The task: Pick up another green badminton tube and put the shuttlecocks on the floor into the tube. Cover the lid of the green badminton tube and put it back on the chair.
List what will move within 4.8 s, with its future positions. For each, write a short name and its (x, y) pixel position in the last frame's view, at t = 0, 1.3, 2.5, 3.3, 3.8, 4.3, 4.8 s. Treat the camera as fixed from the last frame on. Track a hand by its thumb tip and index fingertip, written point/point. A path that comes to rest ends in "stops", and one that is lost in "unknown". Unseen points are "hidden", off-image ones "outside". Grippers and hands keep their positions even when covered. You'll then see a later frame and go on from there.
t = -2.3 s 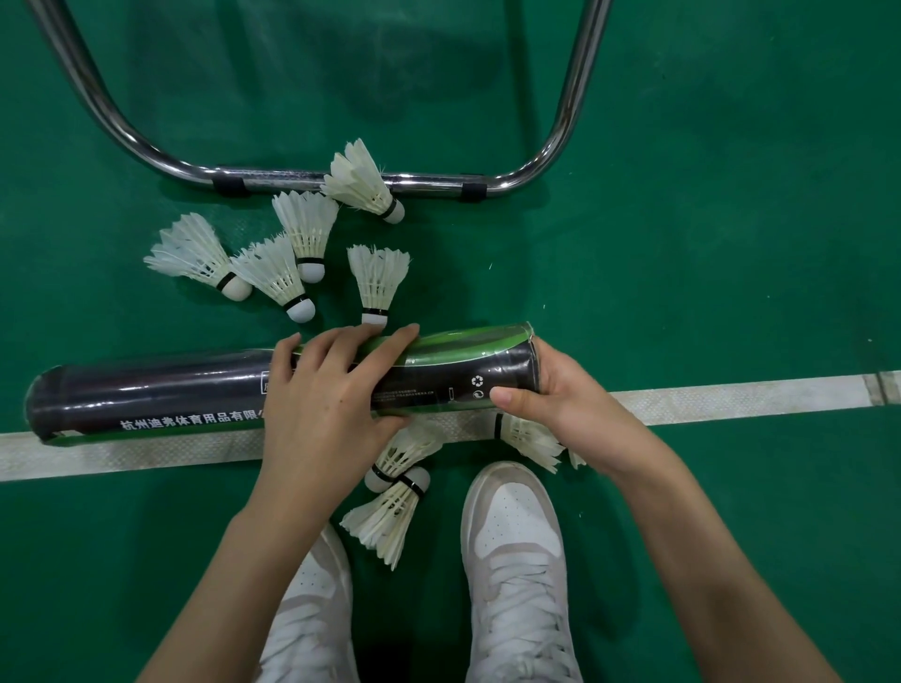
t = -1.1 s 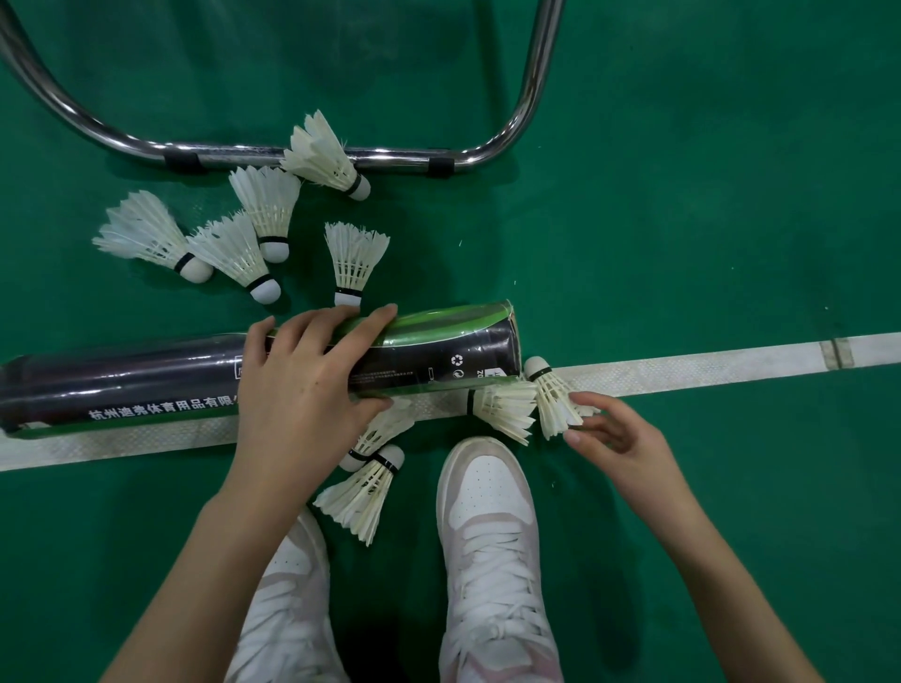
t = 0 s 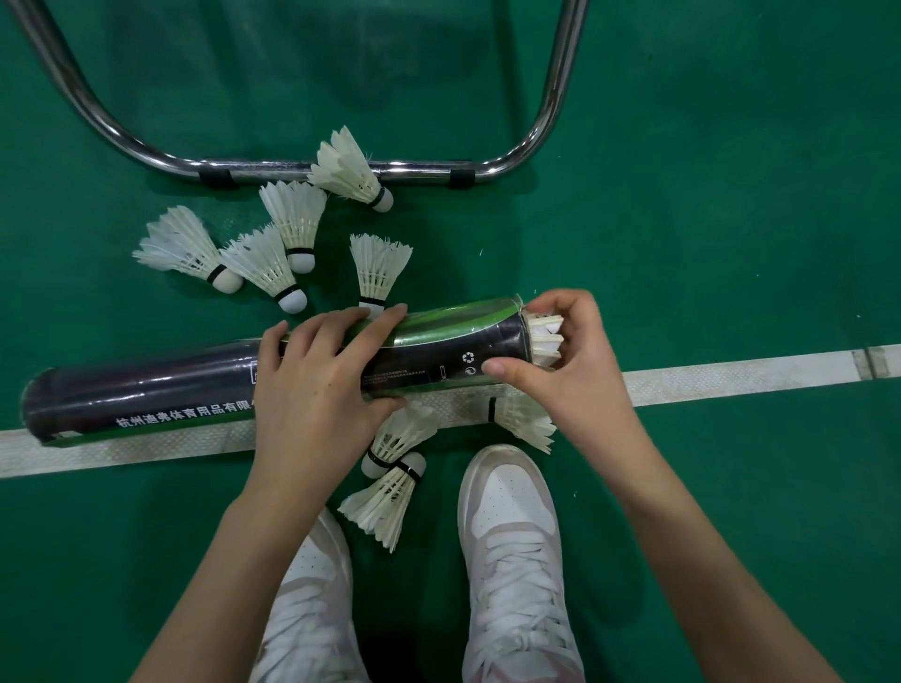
green and dark gray shuttlecock tube: (276, 375) (274, 382) (189, 274) hidden hidden hidden hidden
left hand: (396, 404)/(387, 306) (388, 410)/(385, 316) (376, 306)/(342, 135) unknown
right hand: (481, 366)/(528, 310) (479, 368)/(496, 277) (503, 193)/outside unknown

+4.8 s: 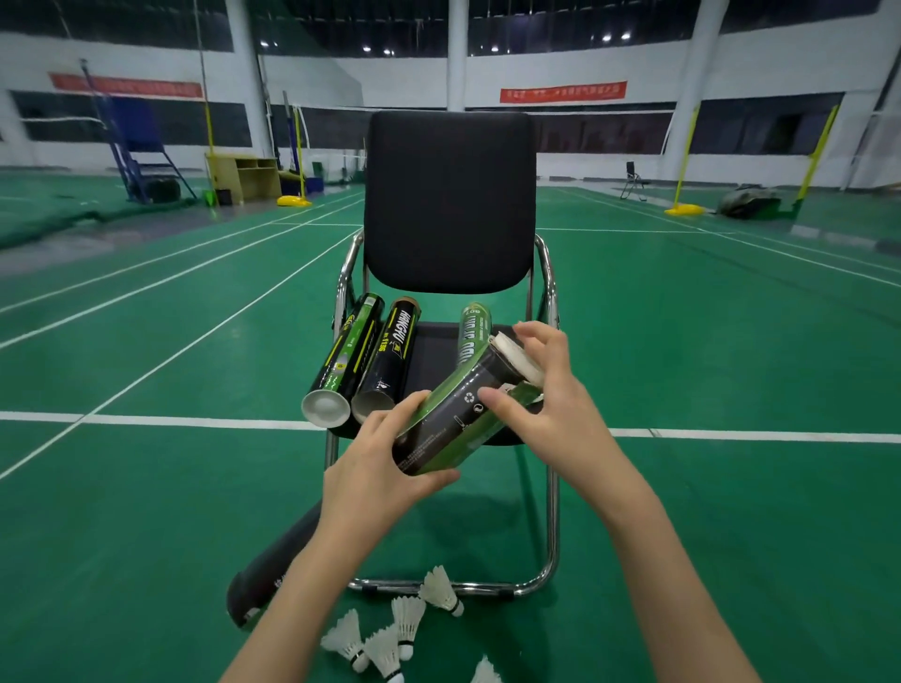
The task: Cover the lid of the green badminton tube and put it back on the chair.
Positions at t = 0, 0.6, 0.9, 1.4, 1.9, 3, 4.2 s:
green and dark gray shuttlecock tube: (387, 472) (393, 507) (428, 518) (466, 570) (457, 587) (482, 603) (479, 587)
white plastic tube lid: (518, 359) (514, 379) (517, 355) (467, 385) (475, 391) (473, 416) (475, 400)
left hand: (461, 473)/(429, 387) (468, 503)/(435, 417) (491, 493)/(453, 420) (505, 506)/(443, 376) (500, 506)/(456, 379) (511, 534)/(455, 414) (504, 520)/(458, 386)
right hand: (476, 390)/(502, 332) (471, 418)/(491, 348) (479, 425)/(528, 347) (467, 458)/(480, 379) (456, 475)/(480, 384) (447, 479)/(480, 416) (448, 458)/(472, 383)

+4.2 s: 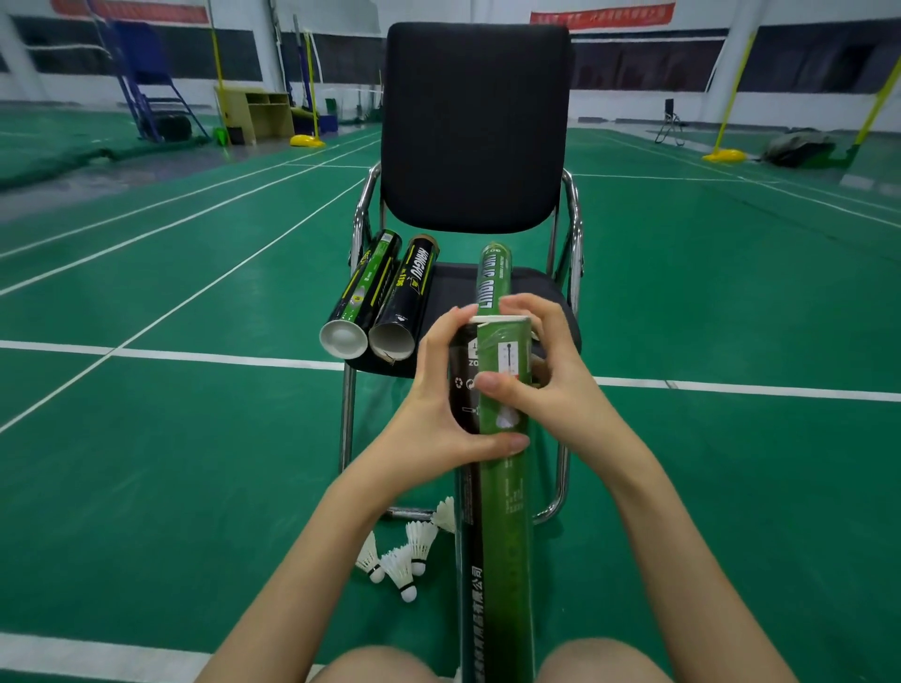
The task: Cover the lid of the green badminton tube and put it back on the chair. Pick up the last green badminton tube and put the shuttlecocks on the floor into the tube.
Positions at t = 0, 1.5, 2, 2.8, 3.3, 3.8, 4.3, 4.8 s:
green and dark gray shuttlecock tube: (496, 500) (480, 293) (448, 293) (440, 299) stops
green and black tube with yellow lettering: (408, 294) (408, 294) (408, 294) (408, 294) (399, 284) (366, 270) (465, 262) (545, 425)
white plastic tube lid: (498, 320) (480, 291) (450, 336) (439, 354) stops
left hand: (523, 441)/(481, 306) (491, 321)/(474, 247) (450, 363)/(441, 302) (401, 375)/(399, 321) (403, 362)/(395, 316) (373, 349)/(336, 293) (421, 333)/(383, 244) (486, 440)/(475, 367)
right hand: (470, 376)/(497, 302) (457, 328)/(485, 248) (454, 360)/(464, 307) (457, 369)/(467, 317) (455, 374)/(480, 317) (461, 361)/(490, 307) (483, 319)/(525, 225) (537, 474)/(542, 388)

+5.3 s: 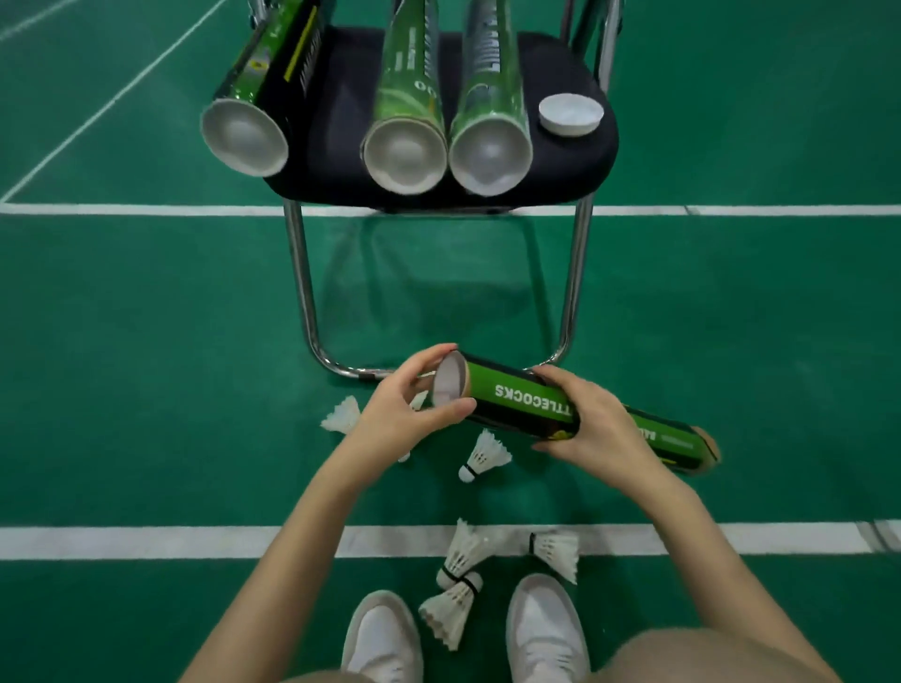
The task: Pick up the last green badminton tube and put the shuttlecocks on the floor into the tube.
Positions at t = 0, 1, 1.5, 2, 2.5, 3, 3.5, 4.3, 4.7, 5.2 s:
green and black tube with yellow lettering: (577, 411) (609, 463) (597, 468) (562, 460) (540, 451) (535, 456) (527, 457) (528, 460) (529, 460) (520, 466)
white feather shuttlecock: (484, 455) (491, 456) (452, 422) (452, 436) hidden hidden hidden hidden hidden hidden
white feather shuttlecock: (390, 433) (390, 433) (390, 433) (390, 433) (390, 433) (390, 433) (390, 433) (392, 429) (389, 444) (408, 448)
left hand: (480, 405)/(463, 346) (474, 458)/(487, 447) (439, 420)/(432, 437) (451, 449)/(464, 455) (470, 466)/(476, 459) (475, 476)/(476, 463) (451, 463)/(459, 452) (389, 437)/(377, 401) (390, 444)/(372, 434) (413, 452)/(409, 435)
right hand: (530, 445)/(531, 364) (572, 488)/(574, 427) (558, 495)/(556, 432) (531, 495)/(524, 434) (521, 495)/(513, 434) (514, 502)/(513, 439) (507, 499)/(511, 441) (499, 490)/(506, 438) stops

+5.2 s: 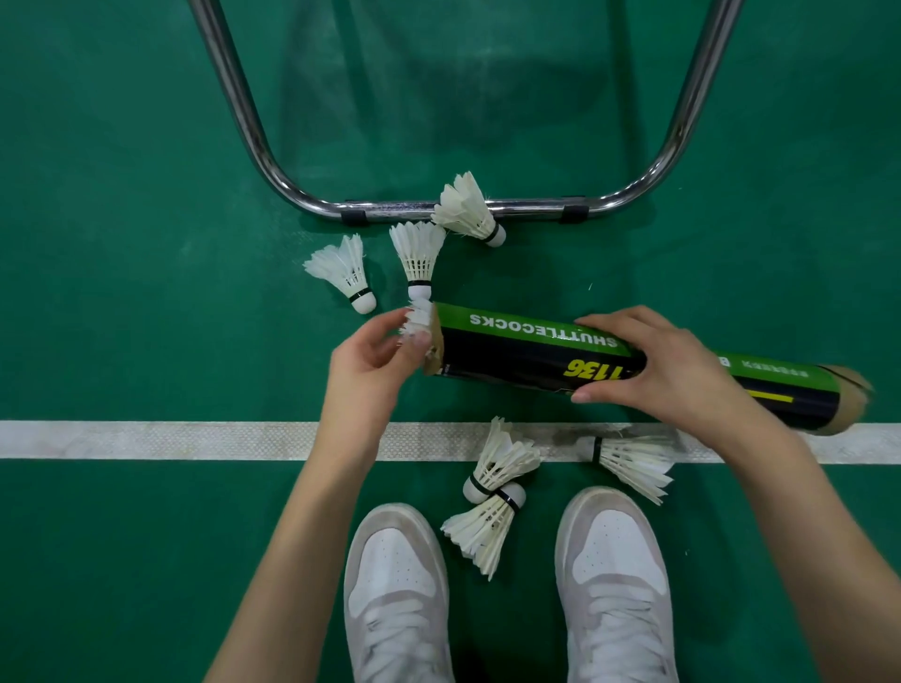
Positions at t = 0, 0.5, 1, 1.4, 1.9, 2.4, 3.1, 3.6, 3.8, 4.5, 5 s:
green and black tube with yellow lettering: (645, 369) (631, 369) (626, 374) (629, 365) (647, 366) (648, 365) (630, 374) (622, 368) stops
white feather shuttlecock: (418, 255) (418, 255) (418, 255) (418, 255) (426, 275) (394, 291) (407, 330) hidden hidden hidden hidden
white feather shuttlecock: (343, 272) (343, 272) (343, 272) (343, 272) (343, 272) (343, 272) (343, 272) (343, 272) (343, 272) (343, 272) (400, 272)
left hand: (427, 330)/(418, 304) (471, 351)/(469, 345) (459, 363)/(472, 342) (380, 282)/(404, 276) (418, 260)/(418, 211) (380, 277)/(368, 251) (424, 334)/(405, 325) (449, 359)/(452, 346) (445, 361)/(453, 345) (361, 310)/(390, 312) (389, 272)/(392, 223)
right hand: (571, 396)/(569, 317) (565, 396)/(560, 313) (551, 405)/(554, 322) (545, 390)/(562, 306) (562, 392)/(580, 310) (561, 394)/(580, 313) (542, 405)/(563, 326) (539, 407)/(560, 329) (536, 409)/(557, 331) (543, 402)/(564, 322) (542, 403)/(560, 323)

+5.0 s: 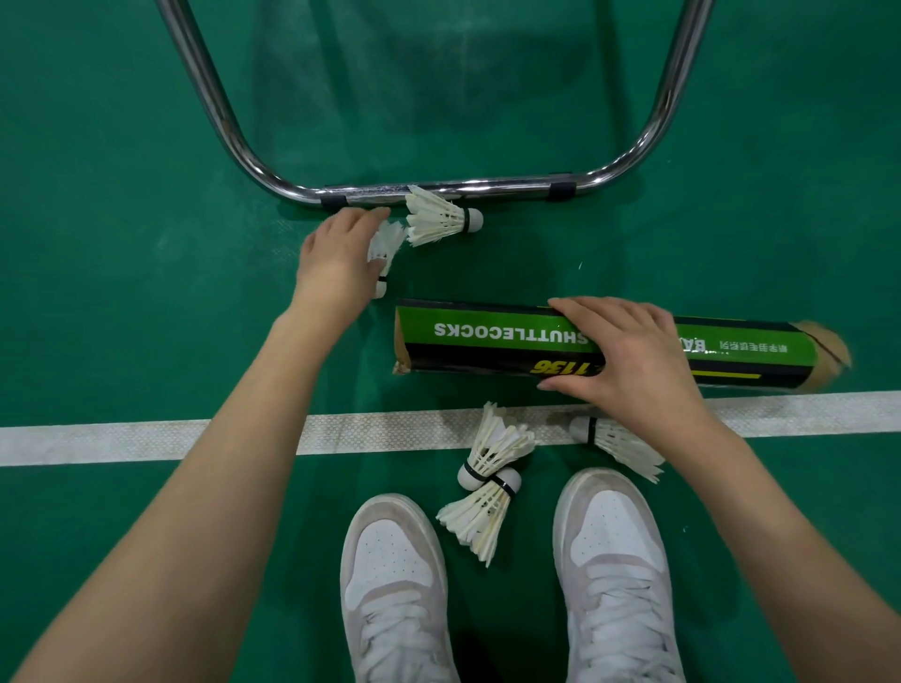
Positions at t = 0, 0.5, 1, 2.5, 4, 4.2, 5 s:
green and black tube with yellow lettering: (619, 346) (626, 343) (633, 345) (625, 353) (667, 344) (663, 347) (640, 359)
white feather shuttlecock: (384, 252) (371, 281) (357, 315) hidden hidden hidden hidden
white feather shuttlecock: (441, 217) (441, 217) (441, 217) (441, 217) (397, 277) (405, 316) hidden
left hand: (375, 257)/(376, 206) (368, 278)/(361, 281) (372, 314)/(371, 307) (441, 367)/(456, 338) (383, 291)/(392, 277) (412, 327)/(414, 316) (448, 348)/(430, 296)
right hand: (537, 384)/(553, 303) (543, 381)/(559, 297) (547, 380)/(565, 297) (544, 395)/(557, 311) (574, 370)/(600, 290) (569, 379)/(592, 299) (551, 396)/(568, 313)

